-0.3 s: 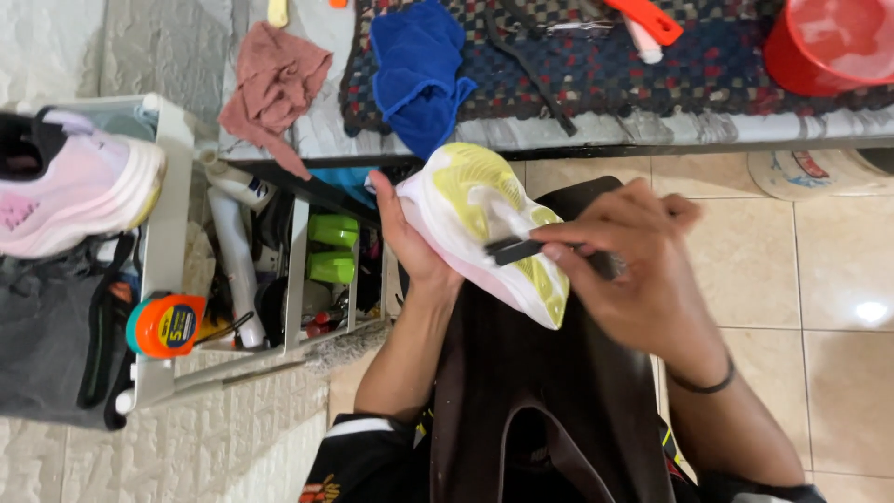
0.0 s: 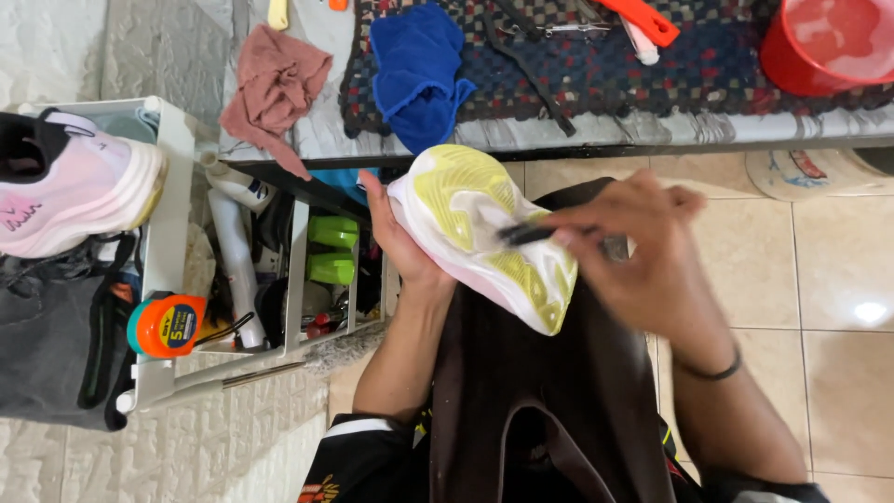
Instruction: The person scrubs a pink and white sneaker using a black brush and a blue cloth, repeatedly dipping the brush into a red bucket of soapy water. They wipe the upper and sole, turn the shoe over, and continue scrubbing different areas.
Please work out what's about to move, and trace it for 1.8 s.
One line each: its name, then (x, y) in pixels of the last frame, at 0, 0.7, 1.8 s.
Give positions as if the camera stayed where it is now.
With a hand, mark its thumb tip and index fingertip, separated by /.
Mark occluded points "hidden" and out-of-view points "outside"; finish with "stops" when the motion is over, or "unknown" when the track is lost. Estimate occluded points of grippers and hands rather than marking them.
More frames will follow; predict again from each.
black brush: (587, 224) (615, 224) (560, 244)
left hand: (365, 179)/(444, 156) (348, 189)/(427, 192) (360, 193)/(443, 170)
right hand: (550, 239)/(539, 229) (572, 235)/(566, 243) (528, 256)/(519, 255)

